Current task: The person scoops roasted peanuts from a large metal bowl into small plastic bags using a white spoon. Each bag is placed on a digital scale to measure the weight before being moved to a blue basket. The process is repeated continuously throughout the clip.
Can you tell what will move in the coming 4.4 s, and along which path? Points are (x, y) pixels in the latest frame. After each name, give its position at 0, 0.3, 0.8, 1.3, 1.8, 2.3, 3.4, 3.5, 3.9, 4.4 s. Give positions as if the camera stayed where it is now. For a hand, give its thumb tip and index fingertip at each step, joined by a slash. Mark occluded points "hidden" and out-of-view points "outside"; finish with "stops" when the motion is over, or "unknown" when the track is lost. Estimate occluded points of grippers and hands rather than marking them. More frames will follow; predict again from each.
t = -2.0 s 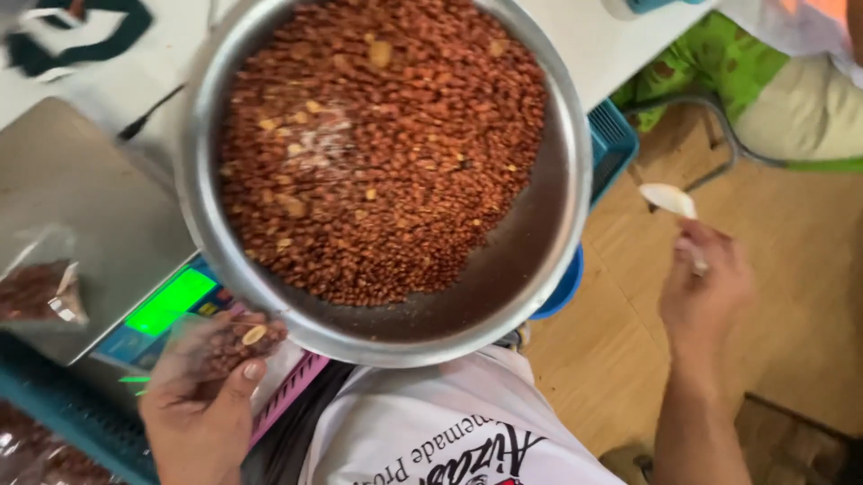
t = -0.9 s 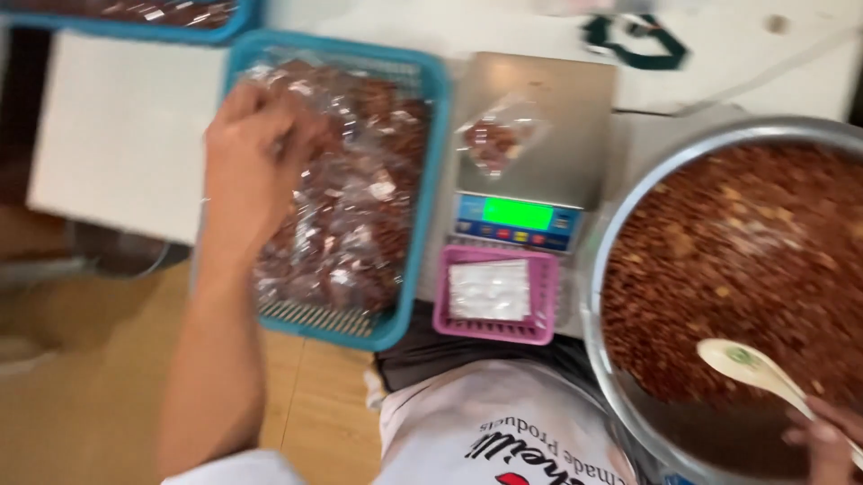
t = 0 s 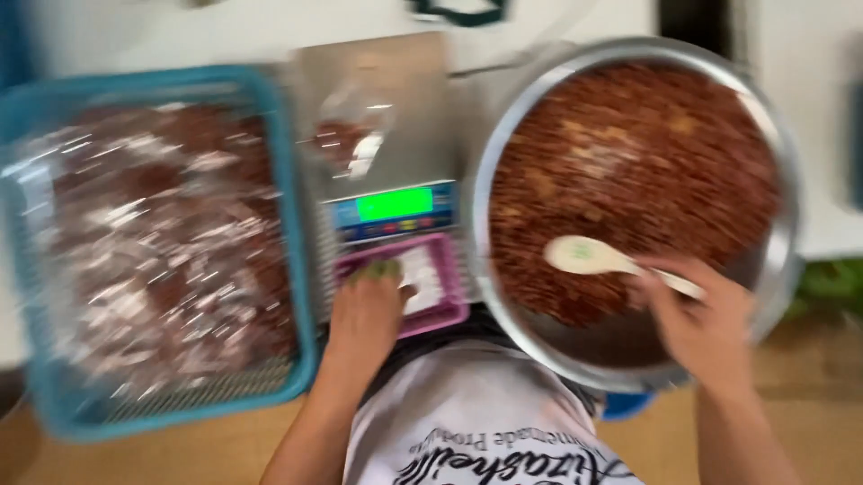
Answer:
white plastic spoon: (618, 263) (609, 303) (574, 257) (631, 297) (614, 283) (637, 290) (683, 259) (666, 259) (563, 252) (597, 266)
small clear peanut bag: (348, 135) (348, 135) (348, 135) (348, 135) (348, 135) (348, 135) (322, 111) (295, 72) (387, 254) (467, 266)
small clear peanut bag: hidden hidden (423, 311) (529, 289) (510, 280) (551, 289) (334, 121) (329, 129) stops
left hand: (414, 293)/(394, 285) (412, 308)/(390, 304) (408, 322)/(405, 302) (516, 277)/(507, 276) (490, 273)/(481, 269) (536, 281)/(531, 261) (347, 88)/(333, 66) (323, 74)/(311, 48) (405, 280)/(312, 192) (486, 295)/(463, 211)
right hand: (645, 272)/(637, 264) (613, 291)/(613, 299) (587, 257)/(573, 255) (673, 297)/(652, 293) (641, 282)/(626, 283) (672, 292)/(654, 288) (724, 284)/(720, 280) (696, 274)/(690, 267) (568, 253)/(577, 250) (622, 265)/(619, 269)

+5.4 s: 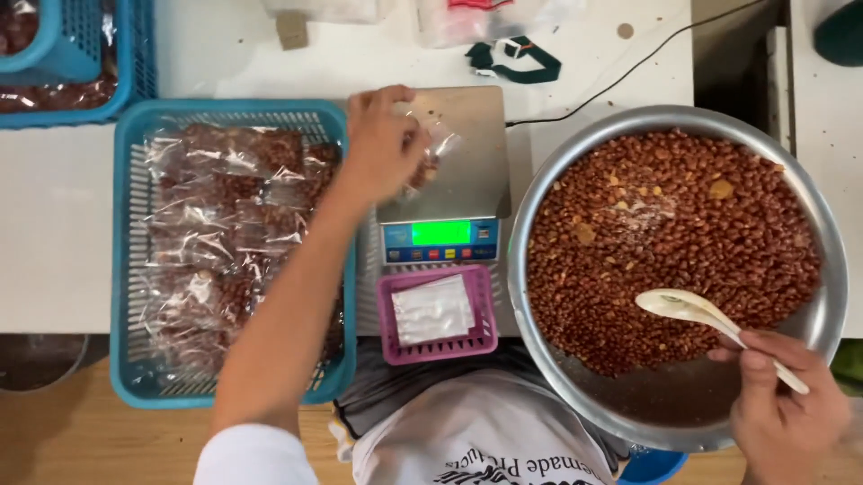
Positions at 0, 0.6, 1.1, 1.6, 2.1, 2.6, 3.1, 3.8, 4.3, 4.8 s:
white plastic spoon: (716, 319) (594, 304) (609, 305) (693, 322) (716, 317) (665, 309) (662, 286) (601, 295) (631, 291) (673, 252)
small clear peanut bag: (421, 156) (407, 182) (407, 182) (407, 182) (412, 161) (417, 143) (394, 142) (473, 278) (536, 297) (277, 296)
small clear peanut bag: (402, 135) (406, 119) (490, 259) (598, 321) (433, 187) (421, 177) (407, 188) stops
left hand: (429, 131)/(423, 149) (417, 146)/(388, 89) (499, 286)/(480, 193) (581, 337)/(604, 280) (447, 173)/(438, 199) (432, 157)/(434, 133) (406, 153)/(370, 104) (472, 302)/(456, 227) (535, 327)/(543, 258) (296, 316)/(322, 285)
right hand: (750, 348)/(749, 340) (604, 304)/(609, 302) (630, 310)/(625, 308) (744, 356)/(735, 343) (751, 351)/(747, 342) (697, 335)/(688, 326) (695, 303)/(687, 293) (623, 293)/(616, 305) (668, 334)/(660, 329) (698, 301)/(681, 279)

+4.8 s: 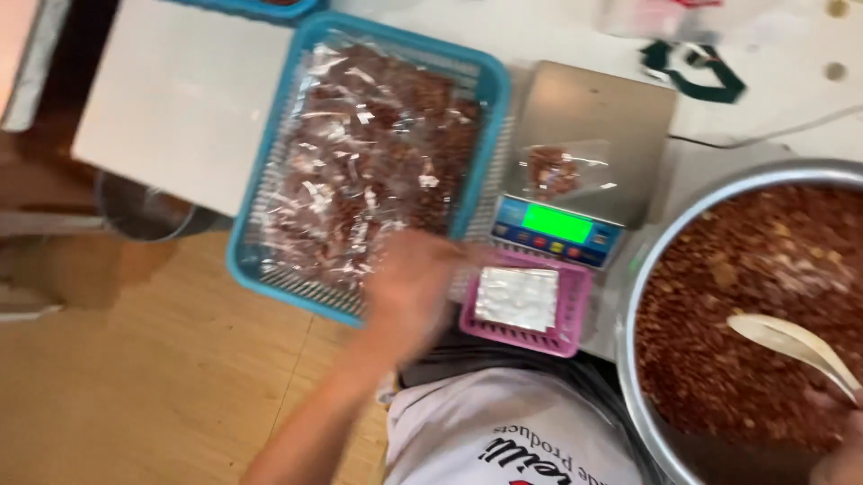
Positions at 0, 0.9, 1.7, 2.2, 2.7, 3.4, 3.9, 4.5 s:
white plastic spoon: (809, 350) (791, 373) (715, 369) (763, 434) (826, 453) outside (719, 388) (686, 361)
small clear peanut bag: (562, 170) (562, 170) (562, 170) (562, 170) (562, 170) (562, 170) (592, 113) (560, 299)
small clear peanut bag: hidden hidden (540, 324) (668, 392) (703, 402) (610, 245) (557, 192) (557, 192)
left hand: (436, 283)/(461, 259) (518, 304)/(512, 295) (555, 356)/(558, 341) (662, 366)/(659, 368) (706, 393)/(705, 370) (638, 265)/(629, 248) (587, 165)/(600, 122) (575, 341)/(581, 251)
right hand: (820, 413)/(809, 382) (831, 409)/(829, 396) (732, 372)/(715, 373) (803, 450)/(779, 442) outside/(849, 465) outside (740, 403)/(743, 404) (708, 371)/(704, 376)

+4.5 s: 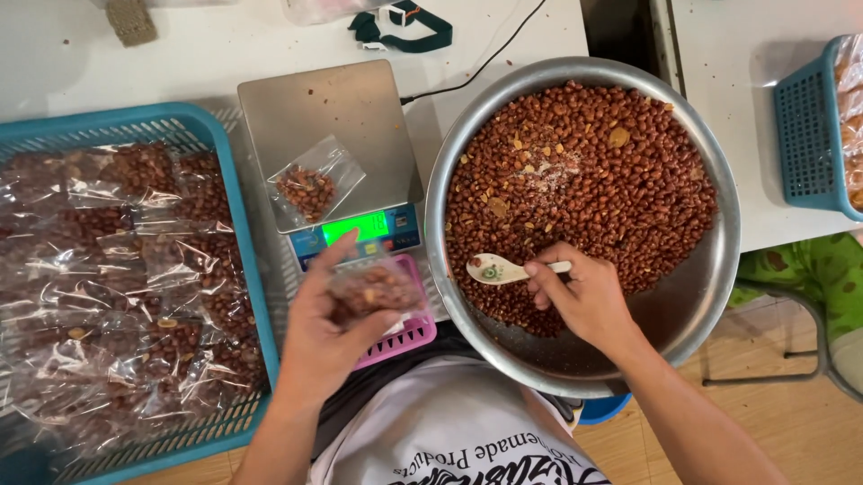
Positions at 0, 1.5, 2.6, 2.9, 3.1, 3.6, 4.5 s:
white plastic spoon: (516, 271) (594, 220) (530, 262) (553, 283) (569, 296) (621, 304) (604, 293)
small clear peanut bag: (374, 290) (162, 314) hidden hidden hidden hidden hidden
small clear peanut bag: hidden hidden (372, 316) (405, 312) (449, 311) (509, 307) (476, 287)
left hand: (399, 322)/(360, 241) (209, 313)/(179, 307) (402, 339)/(375, 350) (415, 329)/(412, 331) (455, 318)/(460, 313) (495, 306)/(486, 295) (443, 292)/(447, 283)
right hand: (533, 270)/(535, 275) (633, 238)/(629, 228) (540, 263)/(532, 262) (579, 287)/(564, 282) (599, 299)/(584, 296) (655, 306)/(637, 301) (629, 287)/(622, 297)

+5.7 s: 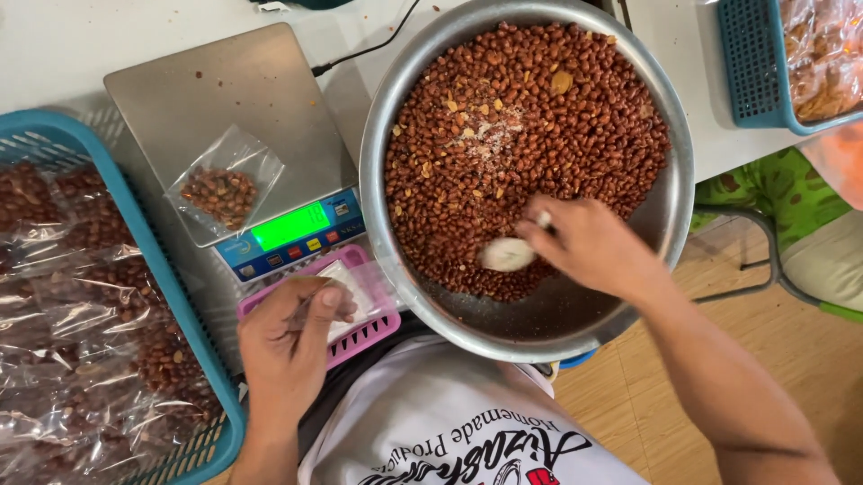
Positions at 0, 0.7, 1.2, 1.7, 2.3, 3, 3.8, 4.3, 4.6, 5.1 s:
white plastic spoon: (520, 244) (506, 270) (491, 263) (492, 216) (567, 245) (548, 260) (507, 245) (574, 240) (626, 212) (551, 232)
small clear peanut bag: (225, 186) (225, 186) (225, 186) (225, 186) (225, 186) (225, 186) (225, 186) (225, 186) (225, 186) (195, 118)
small clear peanut bag: (361, 292) (370, 294) (374, 297) (394, 281) (452, 263) (492, 257) (379, 271) (492, 267) (458, 266) (237, 151)
left hand: (332, 292)/(346, 296) (339, 295)/(349, 283) (342, 294)/(355, 285) (361, 284)/(368, 279) (434, 250)/(436, 253) (495, 289)/(494, 238) (403, 294)/(382, 241) (500, 296)/(497, 240) (445, 261)/(458, 250) (243, 124)/(227, 100)
right hand: (523, 225)/(528, 234) (502, 245)/(508, 258) (496, 236)/(500, 256) (518, 216)/(503, 214) (607, 245)/(586, 240) (577, 295)/(558, 286) (531, 239)/(526, 245) (614, 285)/(606, 272) (672, 256)/(665, 241) (581, 241)/(579, 231)

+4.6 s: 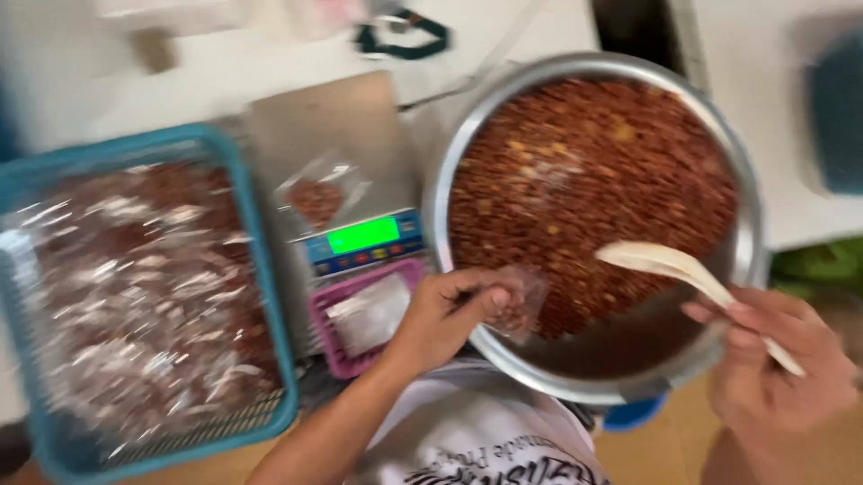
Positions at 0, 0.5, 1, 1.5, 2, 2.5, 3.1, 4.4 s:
white plastic spoon: (694, 275) (612, 284) (563, 264) (578, 274) (581, 276) (577, 265) (566, 255) (569, 244)
small clear peanut bag: (321, 195) (319, 143) (334, 273) (446, 282) (487, 268) (465, 273) (475, 275) (469, 268)
small clear peanut bag: (514, 300) (340, 172) (336, 180) stops
left hand: (502, 292)/(515, 284) (350, 151)/(342, 131) (353, 287)/(263, 221) (458, 312)/(432, 228) (490, 300)/(486, 235) (475, 303)/(464, 240) (481, 302)/(475, 241) (480, 304)/(466, 232)
right hand: (741, 326)/(735, 311) (643, 298)/(643, 287) (574, 266)/(579, 271) (598, 276)/(602, 281) (603, 271)/(598, 279) (593, 267)/(594, 270) (584, 259)/(583, 262) (597, 251)/(590, 244)

